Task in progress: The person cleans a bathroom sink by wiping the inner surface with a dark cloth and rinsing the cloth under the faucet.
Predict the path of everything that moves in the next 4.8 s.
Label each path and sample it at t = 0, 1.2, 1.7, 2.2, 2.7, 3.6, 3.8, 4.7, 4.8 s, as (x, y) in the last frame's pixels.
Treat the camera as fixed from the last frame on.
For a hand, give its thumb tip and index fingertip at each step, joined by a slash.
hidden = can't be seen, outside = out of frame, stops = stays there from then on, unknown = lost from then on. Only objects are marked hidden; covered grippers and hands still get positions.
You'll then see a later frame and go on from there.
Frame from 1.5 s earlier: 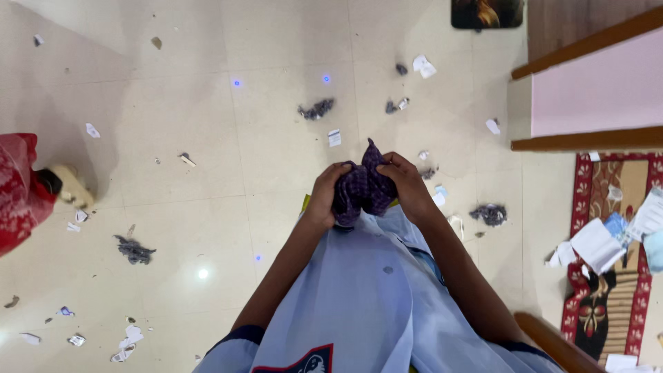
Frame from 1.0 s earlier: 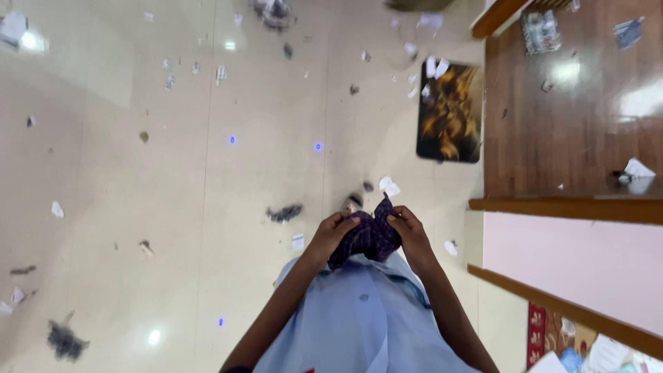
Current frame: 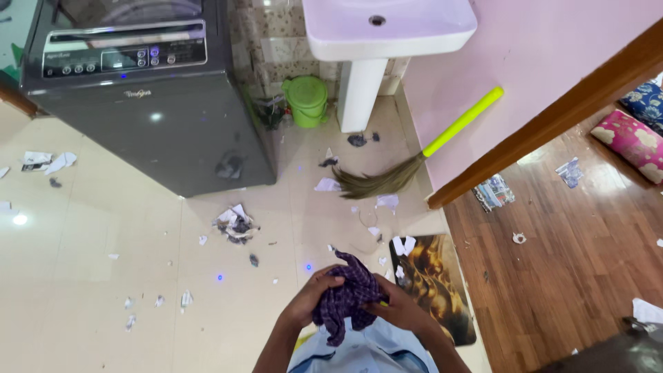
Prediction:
dark purple checked cloth: (348, 292) (415, 104) (370, 97) (362, 73) stops
left hand: (342, 278)/(352, 270) (384, 116)/(382, 99) (371, 97)/(370, 71) (372, 92)/(373, 58) (372, 97)/(373, 62) (374, 95)/(375, 61) stops
right hand: (362, 308)/(359, 279) (443, 127)/(447, 106) (377, 114)/(380, 91) (465, 6)/outside outside outside outside outside outside

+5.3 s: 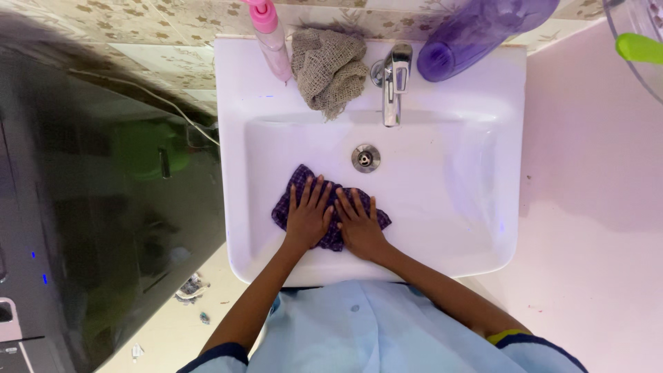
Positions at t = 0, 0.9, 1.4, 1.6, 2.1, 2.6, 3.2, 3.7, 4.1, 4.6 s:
dark purple checked cloth: (327, 211) (408, 163) (309, 219) (317, 180) (368, 223) (295, 175) (252, 135) (275, 228) (349, 155) (397, 226)
left hand: (331, 208)/(328, 184) (414, 164)/(404, 141) (316, 226)/(302, 199) (325, 184)/(309, 159) (373, 234)/(372, 210) (301, 183)/(293, 156) (233, 135)/(221, 113) (291, 240)/(275, 217) (362, 161)/(352, 137) (399, 245)/(399, 222)
right hand: (339, 224)/(337, 200) (416, 167)/(418, 147) (321, 230)/(312, 204) (329, 185)/(320, 162) (378, 240)/(378, 213) (305, 191)/(301, 162) (243, 146)/(223, 118) (291, 239)/(281, 216) (364, 161)/(359, 139) (400, 247)/(404, 224)

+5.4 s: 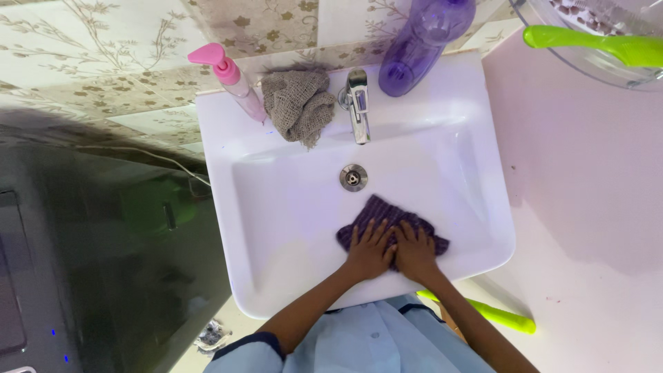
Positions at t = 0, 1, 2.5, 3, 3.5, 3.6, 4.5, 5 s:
dark purple checked cloth: (390, 232) (358, 176) (361, 186) (353, 171) (356, 168) (357, 171) (346, 172) (347, 173)
chrome faucet lever: (358, 91) (354, 85) (337, 59) stops
left hand: (395, 248)/(391, 227) (358, 174)/(357, 153) (355, 154)/(360, 154) (352, 150)/(348, 154) (349, 169)/(341, 162) (346, 170)/(338, 164) (345, 153)/(344, 140) (359, 162)/(357, 148)
right hand: (396, 248)/(397, 226) (384, 123)/(384, 99) (366, 151)/(354, 153) (363, 144)/(363, 158) (361, 154)/(362, 147) (358, 158)/(359, 151) (348, 166)/(344, 160) (371, 141)/(367, 137)

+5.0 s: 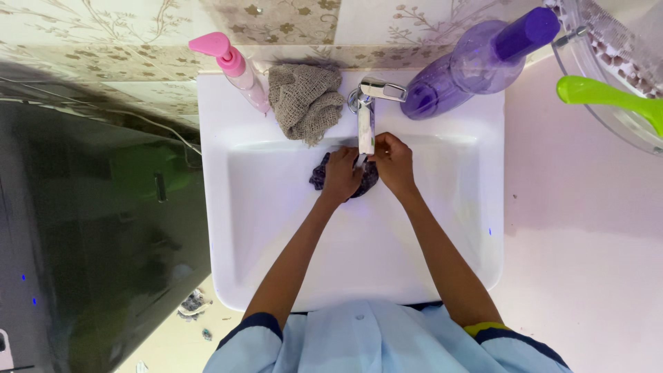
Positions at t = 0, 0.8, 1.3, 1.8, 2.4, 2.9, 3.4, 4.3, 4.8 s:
dark purple checked cloth: (346, 176) (348, 176) (341, 199) (344, 202) (365, 202) (330, 209) (321, 197) (357, 210) (355, 221)
left hand: (360, 167)/(360, 152) (347, 169)/(350, 161) (320, 182)/(328, 171) (319, 207)/(315, 188) (370, 231)/(363, 184) (358, 224)/(362, 200) (295, 218)/(285, 192) (362, 202)/(339, 170) (337, 213)/(380, 166)
right hand: (376, 149)/(372, 144) (372, 149)/(383, 124) (351, 212)/(357, 194) (382, 219)/(391, 212) (370, 225)/(377, 192) (373, 235)/(375, 185) (347, 208)/(354, 180) (361, 222)/(346, 207) (362, 240)/(342, 234)

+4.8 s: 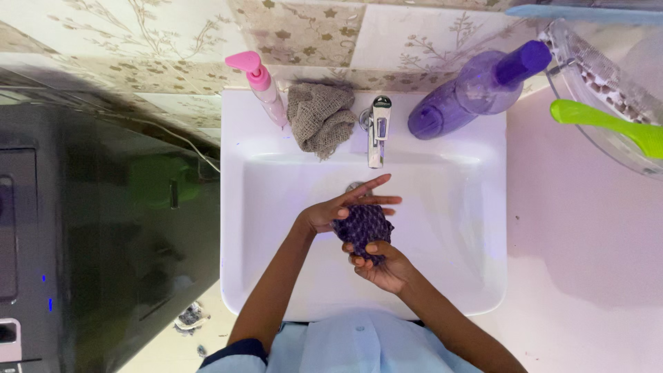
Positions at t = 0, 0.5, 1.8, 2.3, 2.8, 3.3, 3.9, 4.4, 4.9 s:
dark purple checked cloth: (364, 228) (365, 223) hidden (353, 225) (356, 232) (355, 236) (338, 260) (348, 240) (361, 202)
left hand: (348, 218)/(389, 176) (386, 214)/(391, 206) (367, 194)/(367, 196) (352, 222)/(349, 202) (340, 244)/(341, 213) (327, 227)/(329, 213) (326, 239)/(345, 239) (277, 227)/(292, 223) (272, 194)/(311, 212)
right hand: (369, 247)/(350, 241) (344, 230)/(348, 226) (335, 220)/(343, 210) (345, 242)/(355, 221) (381, 217)/(377, 211) (405, 229)/(402, 234) (352, 266)/(356, 253) (438, 251)/(444, 242) (437, 198)/(400, 193)

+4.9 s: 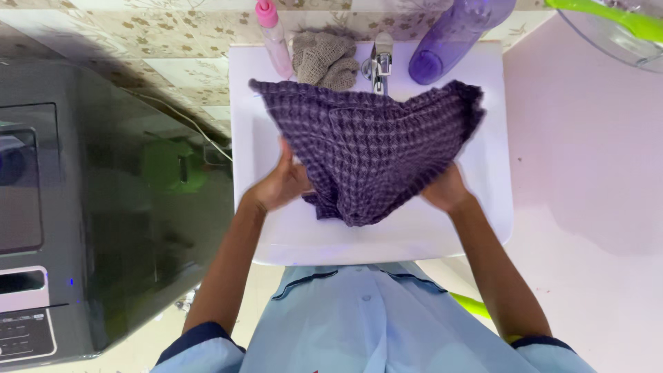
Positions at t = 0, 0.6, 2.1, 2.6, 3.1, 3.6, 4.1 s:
dark purple checked cloth: (365, 145) (371, 174) (383, 140) (370, 186) (368, 174) (364, 176) (333, 172)
left hand: (281, 132)/(319, 150) (281, 166)/(290, 157) (284, 166)/(291, 146) (295, 242)/(296, 235) (306, 147)/(288, 131) (317, 188)/(302, 186) (283, 171)/(280, 171)
right hand: (437, 141)/(401, 143) (462, 169)/(451, 164) (491, 181)/(491, 173) (443, 237)/(438, 230) (433, 164)/(448, 149) (412, 184)/(426, 179) (321, 206)/(320, 181)

